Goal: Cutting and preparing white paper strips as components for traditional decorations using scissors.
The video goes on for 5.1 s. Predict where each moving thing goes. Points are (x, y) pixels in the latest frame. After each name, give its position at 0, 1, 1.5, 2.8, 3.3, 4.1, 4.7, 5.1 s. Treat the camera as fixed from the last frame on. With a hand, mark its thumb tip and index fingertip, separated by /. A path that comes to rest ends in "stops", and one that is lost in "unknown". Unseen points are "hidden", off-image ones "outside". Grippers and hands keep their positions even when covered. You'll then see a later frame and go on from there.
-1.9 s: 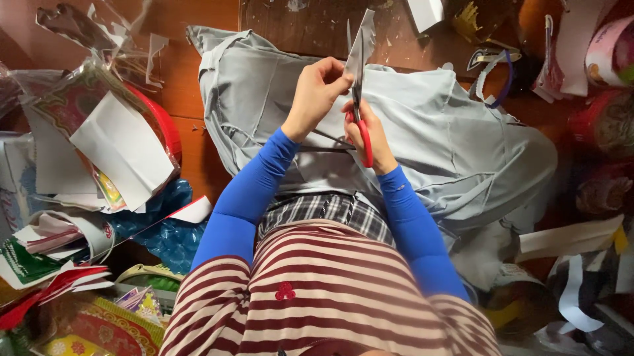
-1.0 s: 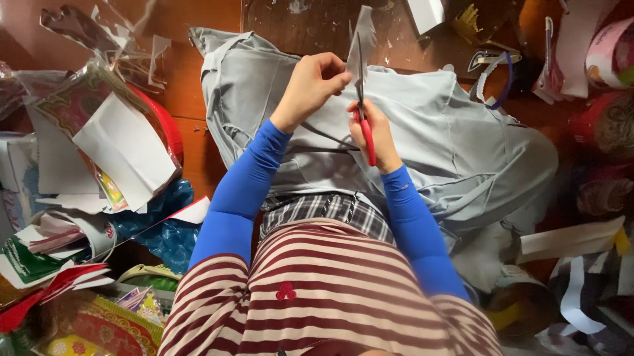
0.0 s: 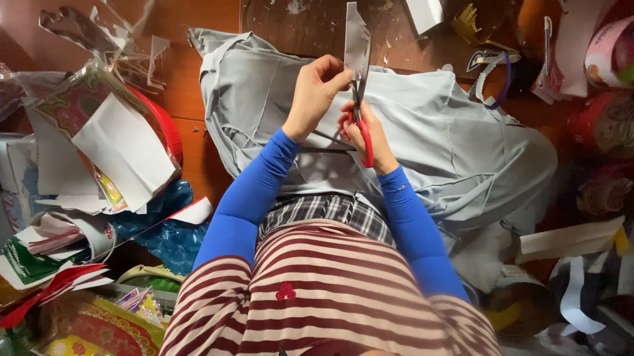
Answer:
red-handled scissors: (358, 106) (358, 107) (354, 105) (357, 104) (358, 107) (365, 102) (386, 73) (387, 74)
fringed white paper cutout: (356, 40) (362, 48) (353, 44) (359, 49) (363, 53) (350, 34) (351, 51) (358, 55)
right hand: (347, 124)/(344, 110) (354, 125)/(351, 119) (345, 120)/(345, 109) (348, 127)/(343, 111) (351, 125)/(349, 119) (351, 119)/(353, 104) (362, 88)/(374, 70) (362, 89)/(377, 67)

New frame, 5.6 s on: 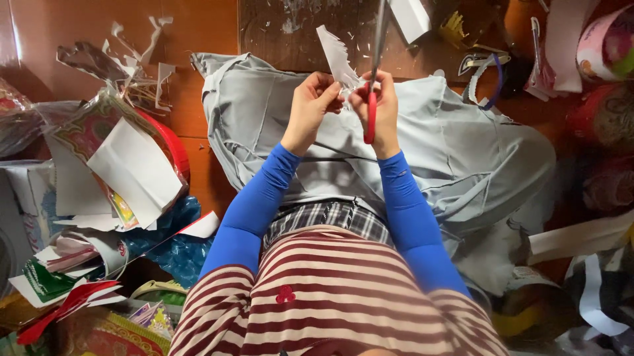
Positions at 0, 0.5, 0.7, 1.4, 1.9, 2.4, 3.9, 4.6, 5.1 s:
red-handled scissors: (373, 79) (379, 81) (379, 81) (344, 93) (344, 93) (343, 97) (345, 95) stops
fringed white paper cutout: (338, 59) (340, 73) (332, 73) (334, 63) (334, 62) (329, 60) (356, 74) (352, 76) (351, 77)
left hand: (338, 84)/(339, 86) (344, 86)/(341, 78) (328, 67)/(330, 65) (327, 62)/(326, 58) (328, 64)/(327, 61) (323, 62)/(325, 64) (333, 62)/(334, 64) (328, 66)/(327, 70) (333, 64)/(332, 69)
right hand: (354, 94)/(366, 78) (356, 94)/(369, 78) (355, 92)/(367, 79) (338, 110)/(339, 98) (341, 110)/(342, 103) (334, 117)/(331, 104) (342, 111)/(342, 106) (335, 116)/(334, 106) (344, 113)/(342, 111)

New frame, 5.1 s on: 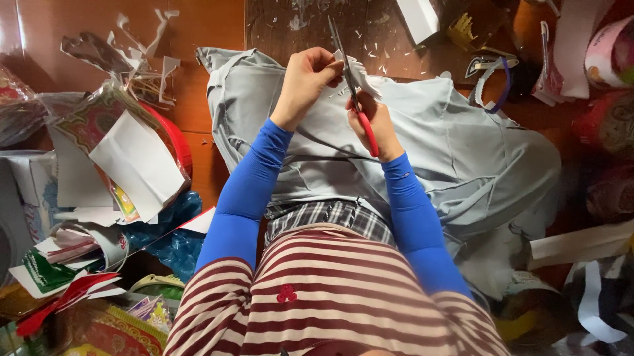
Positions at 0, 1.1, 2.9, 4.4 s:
red-handled scissors: (355, 98) (393, 85) outside (442, 75)
folded white paper rectangle: (418, 19) (418, 19) (418, 19) (373, 87)
left hand: (340, 63)/(338, 68) (349, 66)/(349, 66) (371, 80)/(375, 81) (369, 97)/(374, 87)
right hand: (349, 112)/(348, 111) (378, 92)/(380, 80) (630, 42)/outside (405, 90)/(422, 78)

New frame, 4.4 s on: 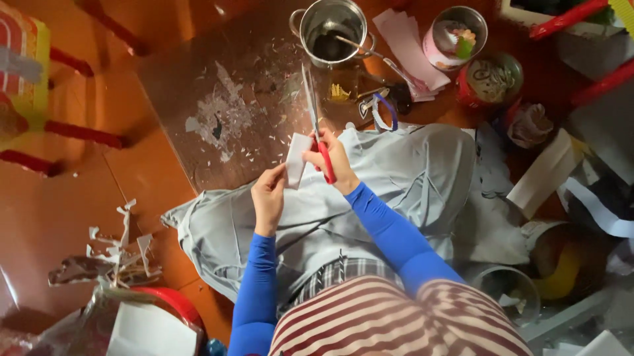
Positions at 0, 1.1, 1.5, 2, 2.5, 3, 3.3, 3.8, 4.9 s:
red-handled scissors: (317, 132) (319, 150) (318, 148) (336, 139) (309, 152) (293, 168) (272, 194) (271, 187) (272, 188)
folded white paper rectangle: (296, 160) (299, 152) (302, 144) (299, 155) (272, 156) (236, 143) (230, 140) (244, 139) (242, 141)
left hand: (283, 173)/(283, 165) (289, 178)/(271, 156) (287, 174)/(291, 172) (285, 184)/(288, 182) (238, 179)/(226, 161) (237, 173)/(241, 172) (227, 171)/(231, 170) (237, 173)/(240, 171) (236, 166)/(238, 161)
right hand: (301, 155)/(308, 141) (299, 168)/(305, 145) (297, 166)/(308, 142) (313, 150)/(327, 127) (291, 174)/(300, 154) (283, 180)/(286, 172) (271, 209)/(267, 199) (268, 204)/(270, 199) (278, 208)/(274, 202)

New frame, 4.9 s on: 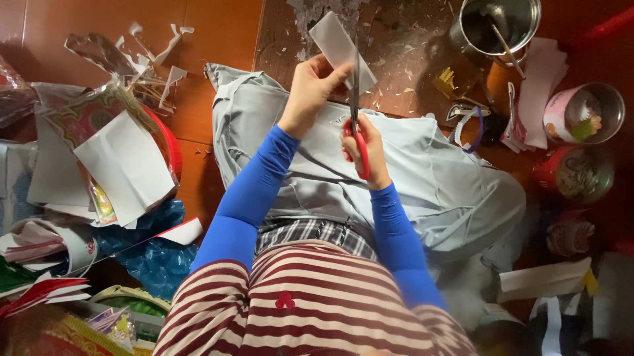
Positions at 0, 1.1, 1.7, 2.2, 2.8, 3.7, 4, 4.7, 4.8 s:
red-handled scissors: (355, 117) (375, 112) (370, 113) (368, 116) (362, 120) (356, 121) stops
folded white paper rectangle: (343, 53) (350, 80) (349, 70) (359, 62) (368, 62) (360, 76) (358, 84) stops
left hand: (348, 69)/(351, 66) (359, 88)/(363, 90) (369, 88)/(371, 90) (370, 89)/(372, 87) (361, 89)/(362, 89) (348, 91)/(346, 92) (351, 90)/(350, 92) (358, 79)/(355, 77) (357, 74)/(354, 76)
right hand: (344, 138)/(346, 130) (356, 131)/(353, 112) (356, 131)/(355, 114) (356, 129)/(355, 114) (348, 135)/(348, 127) (349, 141)/(346, 133) (345, 132)/(341, 125) (348, 138)/(346, 129) (347, 137)/(344, 127)

